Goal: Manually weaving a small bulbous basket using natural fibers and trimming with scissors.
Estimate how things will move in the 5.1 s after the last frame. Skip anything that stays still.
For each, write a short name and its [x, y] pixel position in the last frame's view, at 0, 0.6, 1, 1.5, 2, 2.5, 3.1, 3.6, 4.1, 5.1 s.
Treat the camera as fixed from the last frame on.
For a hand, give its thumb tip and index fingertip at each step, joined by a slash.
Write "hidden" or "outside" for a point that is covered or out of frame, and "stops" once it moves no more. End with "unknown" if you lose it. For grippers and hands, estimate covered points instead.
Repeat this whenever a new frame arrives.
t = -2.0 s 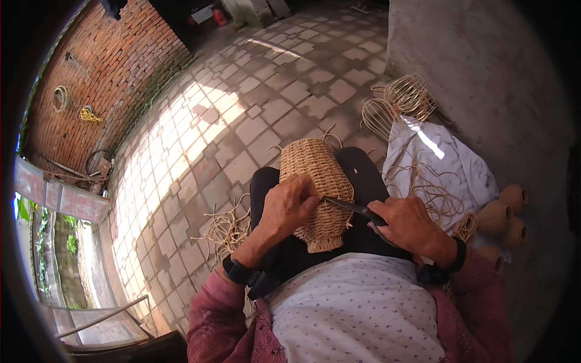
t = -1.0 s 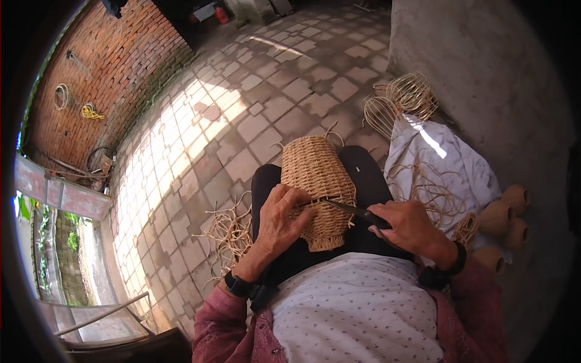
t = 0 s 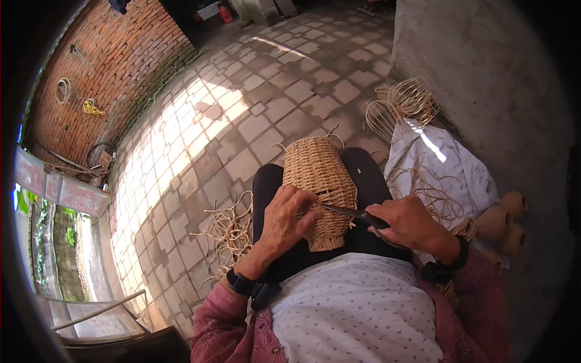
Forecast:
black-handled scissors: [362, 216] [361, 210] [379, 212] [369, 216] [363, 222] [385, 215] [378, 161] [357, 133] [337, 129] [397, 169]
long fiber strand: hidden hidden hidden hidden hidden [355, 203] [355, 203] [355, 203] [355, 203] [323, 173]
left hand: [317, 214]/[312, 199] [319, 214]/[314, 199] [319, 213]/[316, 201] [319, 213]/[314, 200] [320, 213]/[316, 200] [310, 204]/[304, 188] [329, 223]/[308, 176] [277, 163]/[281, 149] [292, 172]/[288, 159] [321, 187]/[305, 186]
right hand: [372, 232]/[377, 217] [375, 221]/[377, 210] [383, 227]/[391, 213] [379, 230]/[385, 218] [367, 240]/[373, 228] [379, 232]/[384, 213] [368, 172]/[375, 160] [346, 141]/[355, 134] [325, 132]/[331, 133] [383, 181]/[388, 164]

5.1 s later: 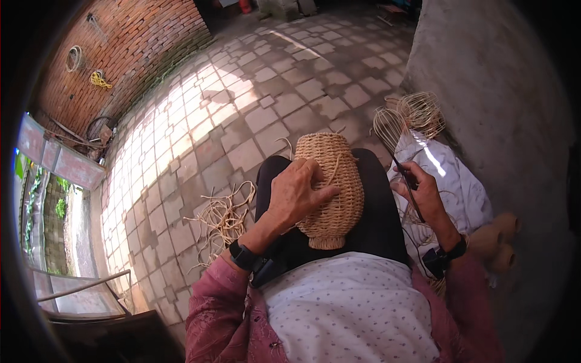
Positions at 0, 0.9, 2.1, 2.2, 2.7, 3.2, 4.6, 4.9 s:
black-handled scissors: [405, 176] [369, 192] [362, 231] [371, 231] [370, 227] [358, 223] [357, 210] [358, 214]
long fiber strand: [334, 171] [293, 130] hidden hidden hidden hidden hidden hidden
short fiber piece: hidden [288, 227] [293, 224] [278, 214] hidden hidden hidden hidden
left hand: [330, 184]/[314, 181] [293, 165]/[284, 152] [298, 229]/[292, 229] [288, 215]/[281, 211] [309, 211]/[308, 206] [306, 208]/[306, 203] [310, 195]/[312, 192] [312, 201]/[314, 197]
right hand: [390, 185]/[396, 170] [359, 213]/[369, 196] [360, 255]/[364, 241] [372, 254]/[375, 240] [368, 251]/[371, 234] [372, 244]/[358, 216] [376, 222]/[363, 203] [378, 228]/[363, 209]

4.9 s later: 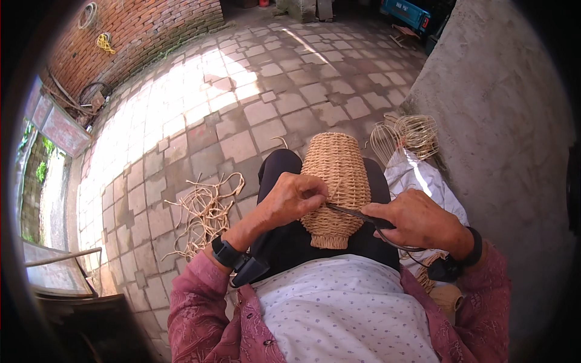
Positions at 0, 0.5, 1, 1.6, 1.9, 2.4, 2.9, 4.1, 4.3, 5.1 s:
black-handled scissors: [367, 218] [365, 220] [365, 221] [373, 224] [368, 221] [364, 215] [336, 205] [380, 218] [377, 220] [369, 213]
left hand: [321, 200]/[323, 196] [319, 203]/[318, 198] [322, 204]/[322, 199] [324, 208]/[322, 203] [322, 203]/[315, 196] [318, 202]/[319, 197] [321, 202]/[323, 197] [322, 187]/[319, 191] [325, 184]/[321, 189] [322, 195]/[322, 189]
right hand: [384, 233]/[372, 214] [383, 238]/[368, 214] [383, 239]/[367, 214] [389, 243]/[377, 217] [382, 241]/[370, 215] [383, 232]/[378, 215] [363, 210]/[361, 202] [383, 242]/[380, 214] [380, 242]/[378, 214] [388, 229]/[375, 208]

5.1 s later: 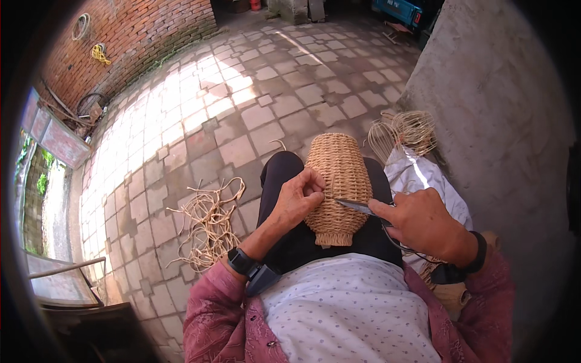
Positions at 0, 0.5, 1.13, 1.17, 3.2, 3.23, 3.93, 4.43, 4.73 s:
black-handled scissors: [369, 210] [378, 212] [370, 208] [370, 208] [381, 218] stops
right hand: [389, 225]/[375, 205] [394, 229]/[383, 205] [389, 222]/[376, 204] [390, 223]/[377, 204] [381, 243]/[383, 212] [381, 242]/[384, 212] [383, 244]/[384, 214] stops

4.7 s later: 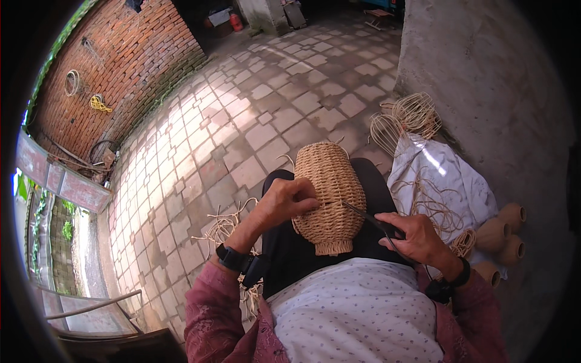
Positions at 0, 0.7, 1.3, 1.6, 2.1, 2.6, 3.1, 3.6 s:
black-handled scissors: [376, 221] [371, 224] [373, 222] [375, 218] [369, 214] [373, 213] [388, 170] [335, 135]
left hand: [317, 202]/[311, 198] [321, 204]/[315, 197] [340, 222]/[328, 195] [343, 222]/[329, 194] [346, 221]/[332, 195] [343, 223]/[338, 198] [339, 224]/[330, 195] [325, 208]/[315, 185]
right hand: [380, 246]/[378, 218] [379, 250]/[375, 219] [382, 244]/[374, 213] [387, 237]/[376, 209] [389, 232]/[378, 211] [390, 225]/[384, 210] [378, 191]/[382, 165] [326, 149]/[334, 137]

